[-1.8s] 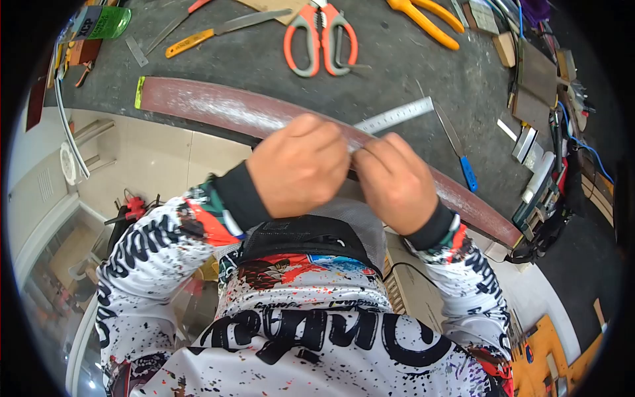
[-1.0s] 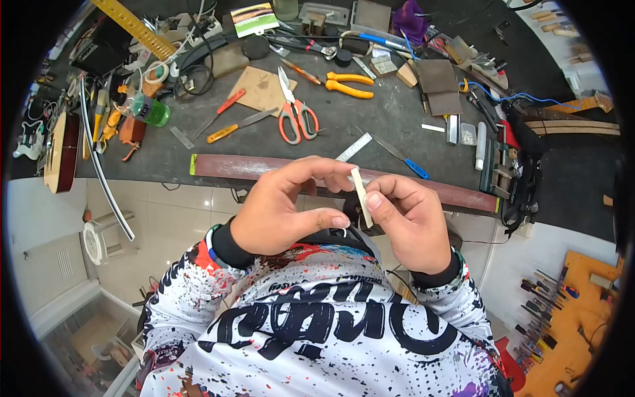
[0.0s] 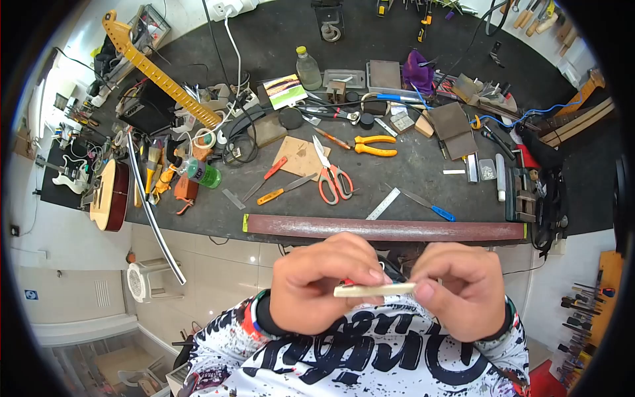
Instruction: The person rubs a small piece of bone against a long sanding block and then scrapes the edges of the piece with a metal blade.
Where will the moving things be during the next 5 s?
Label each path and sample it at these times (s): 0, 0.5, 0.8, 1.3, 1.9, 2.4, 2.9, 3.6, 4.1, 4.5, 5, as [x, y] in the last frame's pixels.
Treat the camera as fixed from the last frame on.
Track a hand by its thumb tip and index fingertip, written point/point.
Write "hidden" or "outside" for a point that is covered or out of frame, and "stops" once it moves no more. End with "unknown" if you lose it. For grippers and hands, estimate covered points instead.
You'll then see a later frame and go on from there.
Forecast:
small cream bone strip: [374, 290] [375, 263] [373, 255] [378, 235] [388, 226] [379, 221] [313, 232] [240, 257] [208, 271] [173, 265] [160, 265]
left hand: [384, 308]/[376, 277] [360, 277]/[354, 249] [361, 264]/[360, 244] [367, 243]/[370, 224] [362, 236]/[357, 245] [374, 228]/[381, 224] [317, 247]/[317, 237] [246, 266]/[250, 264] [212, 278]/[216, 277] [175, 276]/[179, 273] [163, 278]/[164, 274]
right hand: [409, 288]/[407, 283] [406, 259]/[404, 261] [401, 254]/[399, 259] [405, 244]/[405, 246] [410, 235]/[401, 239] [388, 235]/[374, 241] [410, 191]/[409, 181] [286, 182]/[283, 174] [229, 198]/[237, 192] [233, 197]/[242, 192] [237, 200]/[243, 192]

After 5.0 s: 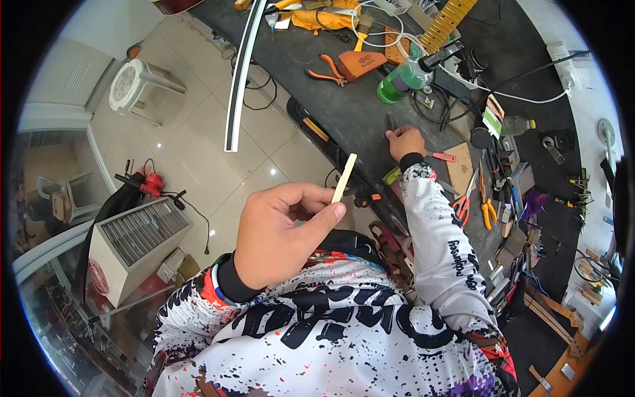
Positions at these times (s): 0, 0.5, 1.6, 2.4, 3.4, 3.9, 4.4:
small cream bone strip: [343, 180] [388, 194] [414, 213] [419, 206] [446, 222] [448, 211] [448, 206]
flat metal scraper blade: [390, 124] hidden hidden [409, 230] [475, 200] [442, 224] [451, 213]
left hand: [337, 209]/[334, 196] [375, 224]/[376, 212] [400, 243]/[398, 231] [402, 241]/[405, 223] [421, 244]/[430, 237] [426, 233]/[430, 223] [429, 227]/[429, 223]
right hand: [386, 134]/[395, 133] [428, 188]/[437, 172] [440, 214]/[453, 192] [425, 254]/[436, 226] [470, 218]/[486, 211] [447, 247]/[464, 225] [451, 230]/[470, 212]

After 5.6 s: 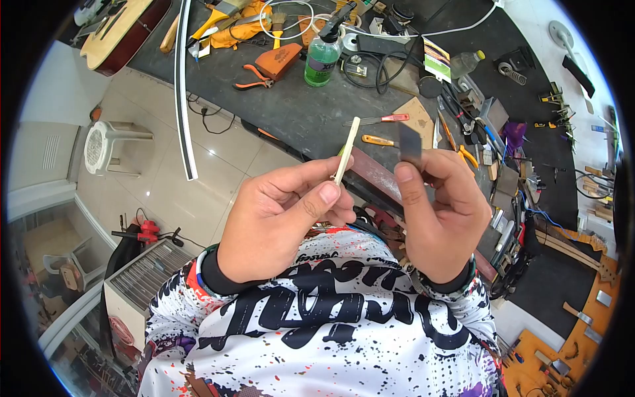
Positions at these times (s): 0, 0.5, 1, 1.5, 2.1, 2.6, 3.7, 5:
small cream bone strip: [346, 153] [350, 148] [400, 217] [425, 226] stops
flat metal scraper blade: [409, 148] [393, 178] [430, 207] [459, 219] [453, 218] [443, 234] [464, 211] [456, 208]
left hand: [333, 186]/[343, 162] [356, 168]/[361, 158] [386, 212]/[382, 194] [421, 247]/[414, 233] [420, 250]/[416, 238] [417, 248]/[414, 234] [422, 240]/[429, 229] [419, 241]/[422, 229]
right hand: [397, 167]/[406, 157] [381, 182]/[369, 176] [421, 220]/[417, 215] [451, 231]/[465, 221] [447, 223]/[458, 216] [436, 240]/[447, 233] [454, 221]/[465, 213] [452, 220]/[463, 210]

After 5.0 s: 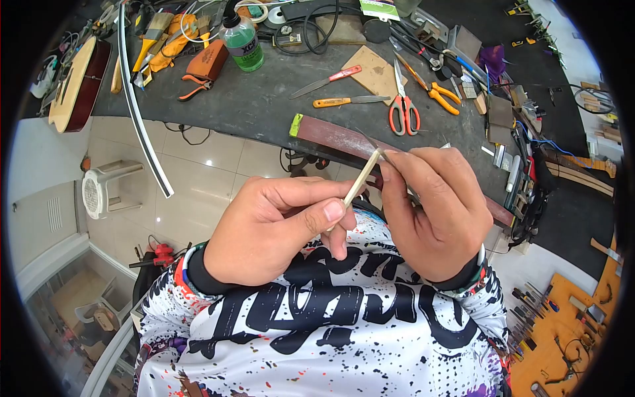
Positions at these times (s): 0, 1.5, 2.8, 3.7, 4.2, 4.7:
small cream bone strip: [355, 187] [373, 205] [466, 195] [465, 227] [473, 230] [470, 231]
flat metal scraper blade: [375, 147] [454, 169] hidden [453, 139] stops
left hand: [339, 204]/[357, 186] [373, 241]/[383, 235] [477, 191]/[471, 190] [448, 231]/[450, 217] [461, 232]/[451, 221] [462, 238]/[462, 220]
right hand: [390, 165]/[392, 148] [447, 181]/[445, 177] [480, 161]/[480, 144] [481, 222]/[467, 225] [475, 236]/[488, 220] [473, 240]/[483, 227]

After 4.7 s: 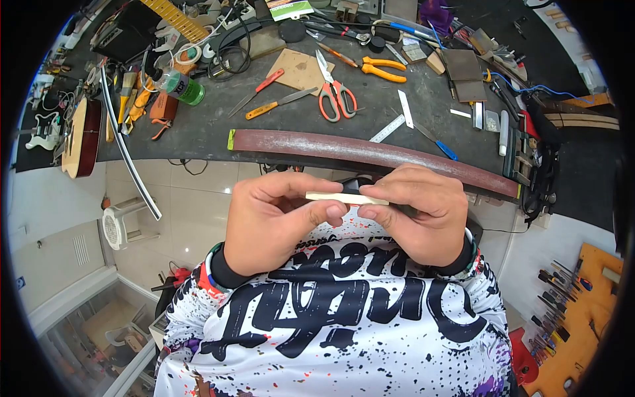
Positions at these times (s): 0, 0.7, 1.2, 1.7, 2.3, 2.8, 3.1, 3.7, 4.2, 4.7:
small cream bone strip: [346, 198] [359, 205] [325, 165] [352, 186] [355, 206] [364, 207] [397, 223] [227, 341] [137, 340] [78, 248]
left hand: [334, 209]/[334, 186] [323, 213]/[340, 199] [305, 171]/[310, 171] [342, 207]/[333, 159] [336, 213]/[332, 189] [348, 215]/[338, 194] [385, 239]/[372, 218] [238, 341]/[164, 330] [140, 342]/[112, 327] [87, 263]/[80, 249]
right hand: [360, 210]/[362, 188] [398, 198]/[397, 167] [392, 171]/[397, 141] [368, 199]/[368, 173] [355, 215]/[364, 189] [410, 186]/[418, 151] [405, 237]/[407, 204] [247, 338]/[226, 331] [143, 331]/[132, 334] [80, 248]/[76, 245]

